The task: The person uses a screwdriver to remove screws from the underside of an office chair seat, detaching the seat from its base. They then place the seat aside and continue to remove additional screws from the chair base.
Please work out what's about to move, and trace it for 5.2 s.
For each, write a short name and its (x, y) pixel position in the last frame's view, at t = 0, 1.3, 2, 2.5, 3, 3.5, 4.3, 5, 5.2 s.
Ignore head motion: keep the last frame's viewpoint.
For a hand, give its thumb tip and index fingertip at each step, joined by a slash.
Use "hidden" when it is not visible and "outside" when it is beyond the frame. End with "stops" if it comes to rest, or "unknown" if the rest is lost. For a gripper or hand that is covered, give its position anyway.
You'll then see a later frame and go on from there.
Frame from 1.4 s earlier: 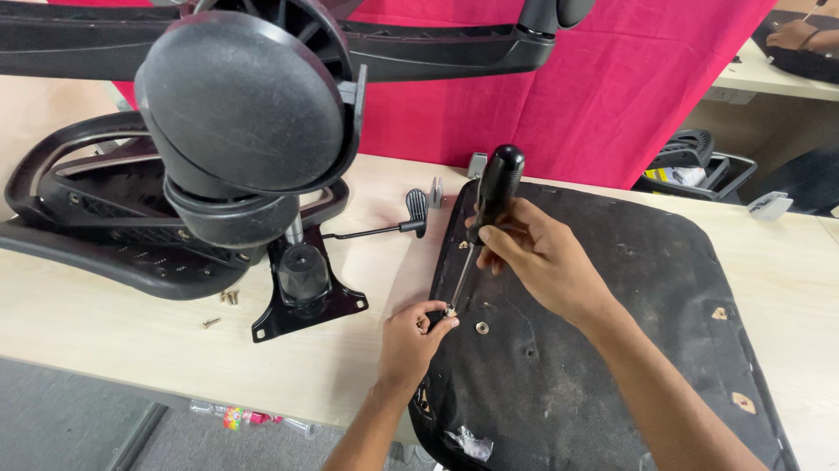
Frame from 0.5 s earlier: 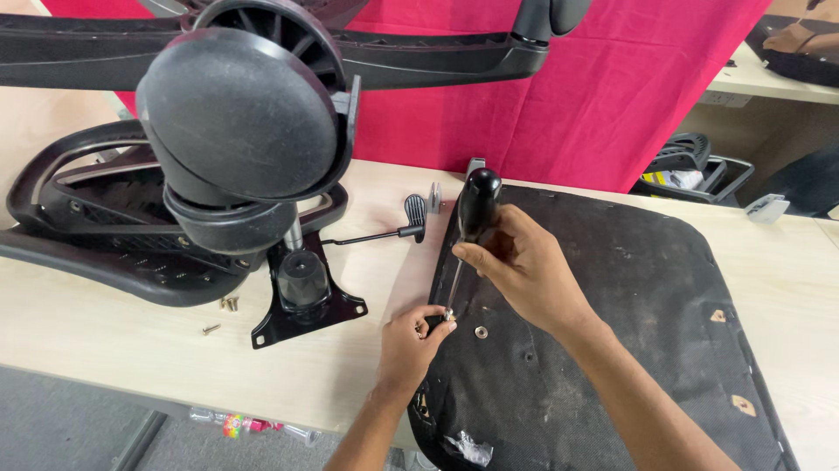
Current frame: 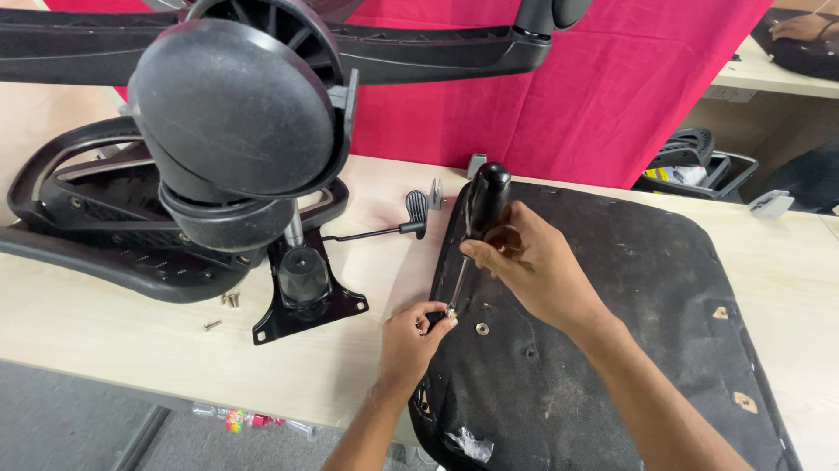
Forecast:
black-handled screwdriver: (477, 228) (489, 225) (487, 224) (488, 229) (508, 212) (476, 331) (480, 383) (457, 386) (457, 372)
handful of metal screws: (422, 324) (422, 326) (419, 327) (421, 327) (415, 344) (407, 362) (430, 434) (410, 429) (404, 428)
small metal screw: hidden hidden hidden hidden hidden hidden (439, 410) (424, 399) hidden
left hand: (453, 321)/(445, 312) (452, 322)/(445, 314) (451, 322)/(444, 314) (451, 322)/(446, 315) (448, 323)/(433, 317) (407, 339)/(421, 335) (429, 400)/(443, 405) (410, 385)/(422, 409) (410, 391)/(422, 405)
right hand: (469, 247)/(482, 236) (489, 233)/(475, 211) (477, 237)/(472, 208) (483, 241)/(479, 215) (497, 227)/(502, 209) (446, 348)/(447, 338) (454, 405)/(456, 390) (433, 421)/(438, 399) (432, 399)/(441, 401)

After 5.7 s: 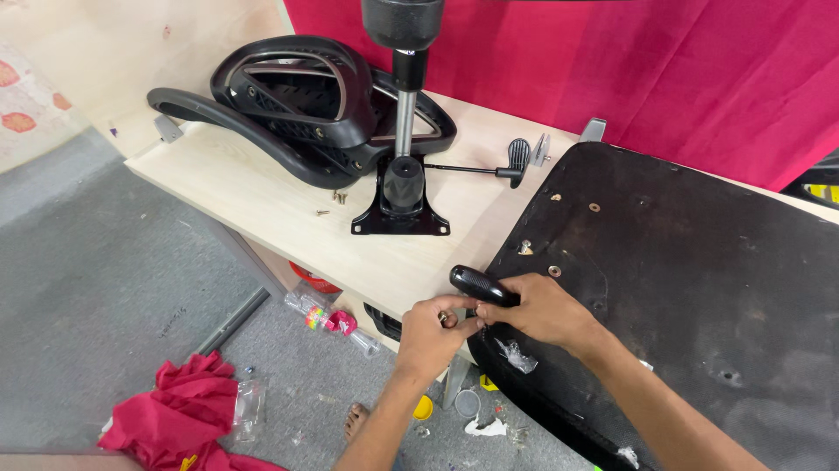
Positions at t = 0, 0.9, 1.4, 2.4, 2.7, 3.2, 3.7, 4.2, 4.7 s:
black-handled screwdriver: (505, 297) (540, 194) (536, 192) (542, 196) (540, 197) (551, 194) (555, 193) (529, 198) (518, 203)
left hand: (479, 325)/(476, 307) (497, 317)/(484, 297) (495, 308)/(486, 298) (495, 311)/(486, 301) (495, 311)/(485, 301) (493, 310)/(486, 301) (493, 311)/(485, 299) (494, 315)/(480, 301) (486, 311)/(481, 307)
right hand: (483, 313)/(487, 318) (523, 196)/(520, 187) (520, 193)/(519, 180) (524, 195)/(521, 183) (522, 197)/(515, 186) (533, 192)/(528, 179) (537, 189)/(533, 177) (531, 203)/(508, 182) (502, 219)/(496, 191)

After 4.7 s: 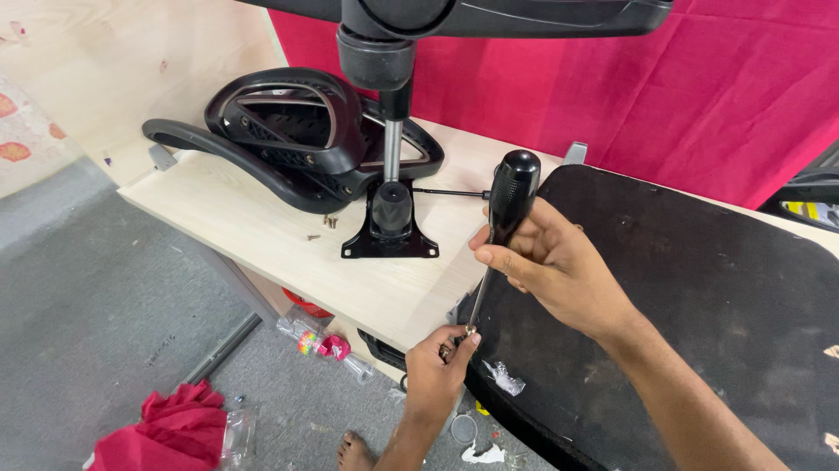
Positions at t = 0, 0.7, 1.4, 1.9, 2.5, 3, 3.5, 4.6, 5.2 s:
right hand: (485, 249)/(479, 221) (500, 246)/(477, 239) (502, 246)/(493, 231) (488, 251)/(493, 230) (497, 244)/(492, 226) (503, 244)/(500, 212) (498, 243)/(505, 214) (505, 244)/(488, 224) (479, 249)/(485, 231)

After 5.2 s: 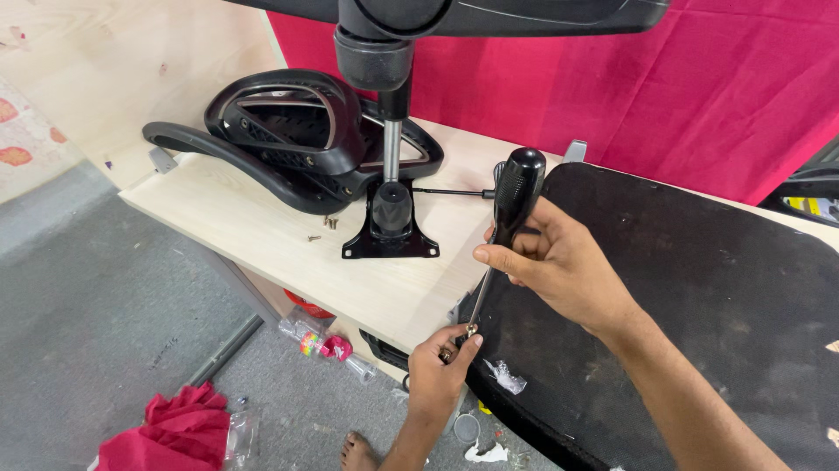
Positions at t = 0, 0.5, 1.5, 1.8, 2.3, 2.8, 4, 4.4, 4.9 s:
right hand: (480, 248)/(486, 230) (483, 252)/(491, 229) (487, 250)/(484, 233) (500, 239)/(479, 228) (484, 244)/(484, 231) (491, 240)/(491, 224) (486, 259)/(483, 234) (498, 247)/(486, 228) (499, 254)/(486, 230)

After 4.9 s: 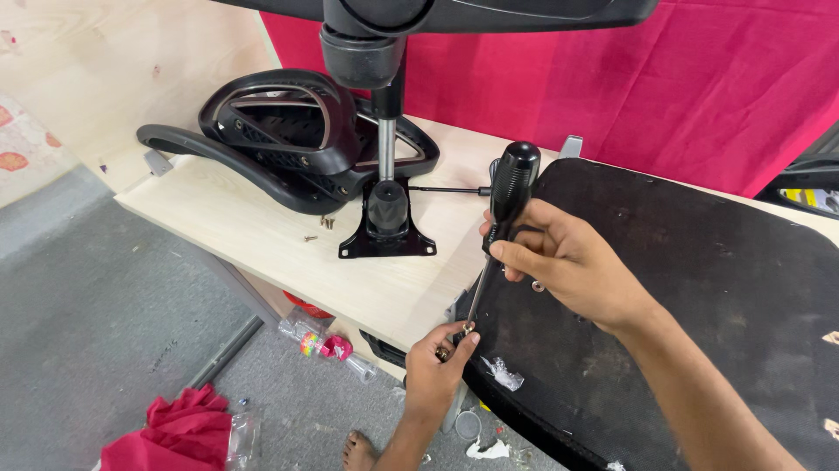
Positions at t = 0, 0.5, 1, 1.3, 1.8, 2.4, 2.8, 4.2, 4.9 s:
black-handled screwdriver: (501, 228) (495, 231) (503, 234) (502, 237) (578, 226) (697, 373) (783, 460) outside outside
handful of metal screws: (443, 352) (441, 352) (441, 352) (441, 352) (439, 352) (601, 411) (691, 460) hidden hidden
small metal screw: hidden hidden hidden hidden hidden hidden (707, 454) hidden outside
left hand: (475, 336)/(470, 325) (474, 337)/(468, 325) (475, 338)/(469, 325) (473, 338)/(467, 325) (469, 341)/(453, 338) (610, 378)/(619, 369) (725, 430)/(730, 441) outside outside
right hand: (498, 250)/(485, 226) (493, 253)/(484, 234) (481, 252)/(494, 242) (492, 253)/(479, 233) (565, 232)/(558, 222) (659, 373)/(656, 371) (733, 448)/(732, 465) outside outside

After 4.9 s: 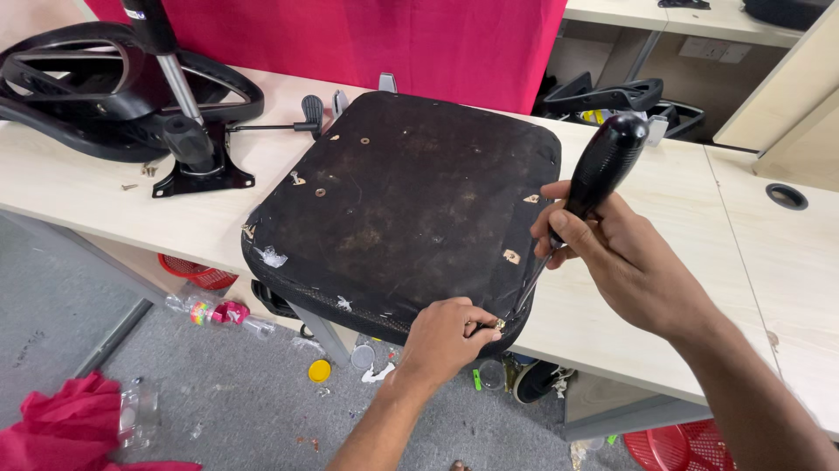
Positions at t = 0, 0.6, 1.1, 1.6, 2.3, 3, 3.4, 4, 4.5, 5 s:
black-handled screwdriver: (577, 212) (569, 214) (555, 223) (553, 226) (538, 225) (543, 223) (548, 228) (540, 225) (541, 224) (549, 229)
right hand: (565, 209)/(546, 198) (553, 214)/(538, 202) (534, 230)/(530, 221) (560, 229)/(530, 219) (546, 239)/(527, 223) (554, 230)/(534, 214) (537, 251)/(534, 225) (530, 233)/(539, 203) (532, 240)/(522, 218) (537, 249)/(534, 222)

